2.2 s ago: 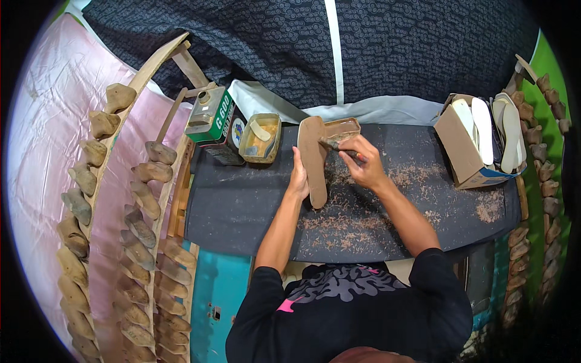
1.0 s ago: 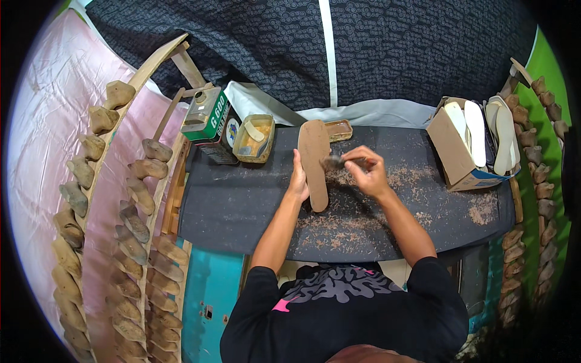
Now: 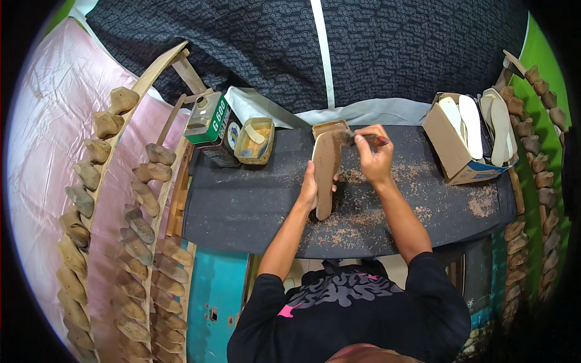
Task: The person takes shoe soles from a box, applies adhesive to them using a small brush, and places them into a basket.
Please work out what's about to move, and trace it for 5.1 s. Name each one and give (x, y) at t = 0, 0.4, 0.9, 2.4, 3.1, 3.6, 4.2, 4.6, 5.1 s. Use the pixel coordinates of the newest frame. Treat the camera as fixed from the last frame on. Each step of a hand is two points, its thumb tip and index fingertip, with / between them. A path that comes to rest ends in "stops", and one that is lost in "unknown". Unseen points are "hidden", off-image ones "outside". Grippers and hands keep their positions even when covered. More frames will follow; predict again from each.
small adhesive brush: (360, 138) (335, 165) (348, 161) (341, 168) (355, 166) (362, 163) (357, 165) (350, 180) (333, 193)
right hand: (357, 138)/(357, 137) (338, 164)/(338, 163) (346, 163)/(346, 160) (342, 176)/(340, 171) (354, 169)/(355, 166) (357, 168)/(358, 165) (357, 169)/(358, 166) (350, 182)/(351, 178) (333, 196)/(334, 191)

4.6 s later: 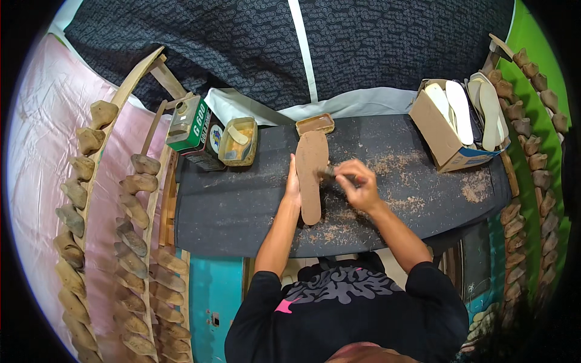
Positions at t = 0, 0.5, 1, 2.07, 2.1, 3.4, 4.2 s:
tan shoe sole: (310, 176) (308, 173) (318, 161) (317, 159) (315, 159) (318, 157) (310, 153)
small adhesive brush: (338, 176) (321, 191) (341, 167) (331, 176) (329, 184) (343, 171) (337, 188)
left hand: (292, 154)/(319, 152) (287, 153)/(316, 153) (305, 157)/(329, 152) (303, 155)/(324, 150) (303, 155)/(323, 151) (303, 152)/(325, 149) (294, 149)/(317, 145)
right hand: (338, 178)/(338, 174) (321, 194)/(322, 189) (336, 173)/(336, 169) (329, 181)/(331, 176) (327, 187)/(329, 183) (336, 178)/(336, 175) (334, 190)/(335, 188)

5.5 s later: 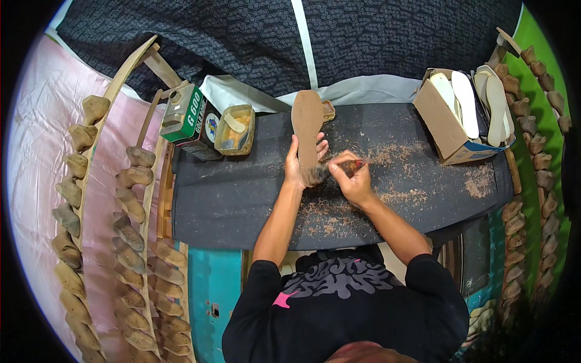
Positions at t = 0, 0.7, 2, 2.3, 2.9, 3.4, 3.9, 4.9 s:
tan shoe sole: (307, 136) (313, 138) (322, 138) (336, 143) (321, 141) (298, 146) (293, 147) (285, 178)
small adhesive brush: (332, 169) (341, 149) (352, 174) (380, 123) (363, 167) (347, 181) (330, 106) (324, 113)
left hand: (291, 135)/(314, 129) (295, 138)/(318, 132) (304, 139)/(326, 132) (319, 143)/(336, 137) (307, 142)/(317, 130) (287, 145)/(290, 134) (279, 151)/(294, 137) (272, 186)/(281, 169)
right hand: (332, 165)/(333, 165) (341, 149)/(341, 150) (355, 174)/(353, 171) (378, 127)/(376, 123) (363, 168)/(361, 166) (350, 183)/(346, 181) (333, 111)/(330, 107) (299, 178)/(292, 162)

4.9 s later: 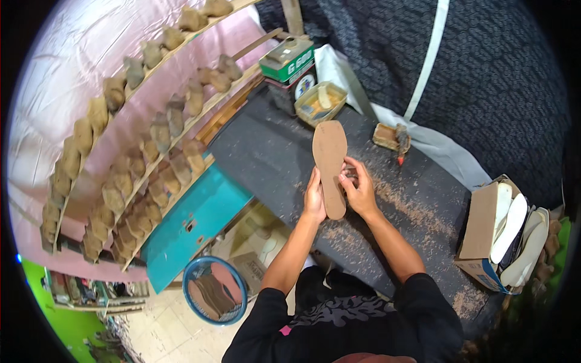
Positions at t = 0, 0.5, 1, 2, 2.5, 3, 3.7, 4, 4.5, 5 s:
tan shoe sole: (330, 168) (264, 216) (220, 282) (210, 296) (206, 295) (197, 293) hidden hidden hidden hidden
left hand: (316, 166)/(333, 158) (249, 220)/(262, 212) (213, 284)/(219, 278) (216, 305)/(211, 301) (217, 305)/(208, 300) (215, 297)/(206, 289) (292, 248)/(297, 239) (381, 247)/(387, 241) (461, 231)/(465, 231) (500, 241)/(501, 242)
right hand: (341, 176)/(346, 160) (273, 235)/(273, 219) (230, 293)/(228, 282) (220, 303)/(219, 297) (219, 305)/(216, 296) (217, 300)/(213, 294) (371, 301)/(373, 293) (438, 314)/(442, 307) (475, 303)/(478, 297) (502, 290)/(506, 286)

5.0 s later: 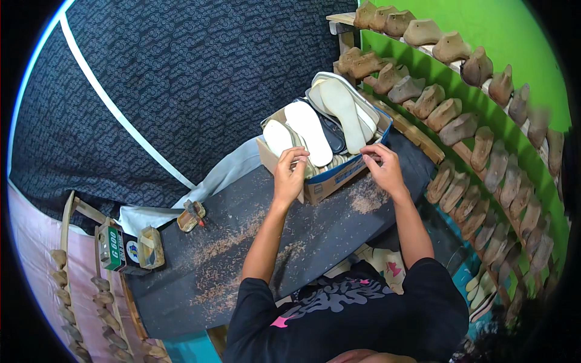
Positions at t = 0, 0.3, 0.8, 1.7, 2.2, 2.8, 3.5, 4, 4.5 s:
pink sole with grey-beige reverse: (344, 113) (344, 113) (345, 113) (284, 141) (203, 234) (185, 262) stops
left hand: (304, 158)/(308, 155) (334, 146)/(335, 141) (351, 137)/(344, 128) (278, 155)/(277, 154) (195, 223)/(205, 218) (180, 251)/(188, 246) (177, 245)/(191, 242) (177, 248)/(192, 239) (169, 253)/(190, 237)
right hand: (366, 158)/(364, 152) (369, 140)/(366, 133) (359, 140)/(358, 127) (308, 173)/(302, 154) (231, 247)/(217, 230) (219, 219)/(200, 212) (204, 213)/(198, 210) (202, 212)/(196, 209) (209, 207)/(208, 203)

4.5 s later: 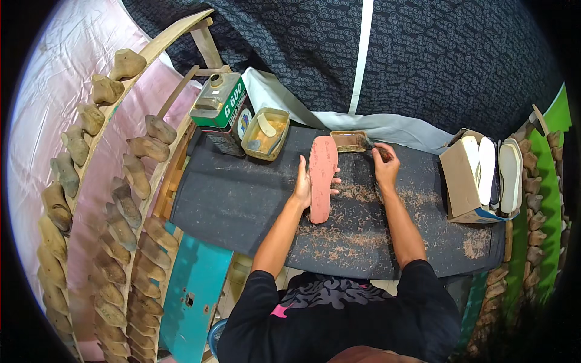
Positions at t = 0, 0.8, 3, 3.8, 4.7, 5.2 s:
small adhesive brush: (374, 148) (383, 141) (352, 211) (371, 206) (386, 184) (376, 207)
pink sole with grey-beige reverse: (321, 178) (328, 176) (332, 186) (336, 192) (336, 194) (341, 184)
left hand: (299, 156)/(332, 159) (316, 157)/(340, 156) (315, 158)/(343, 159) (323, 162)/(350, 165) (321, 164)/(346, 164) (324, 159)/(353, 161)
right hand: (376, 149)/(378, 144) (387, 142)/(387, 139) (353, 208)/(350, 203) (364, 206)/(366, 203) (381, 185)/(381, 181) (368, 207)/(369, 202)

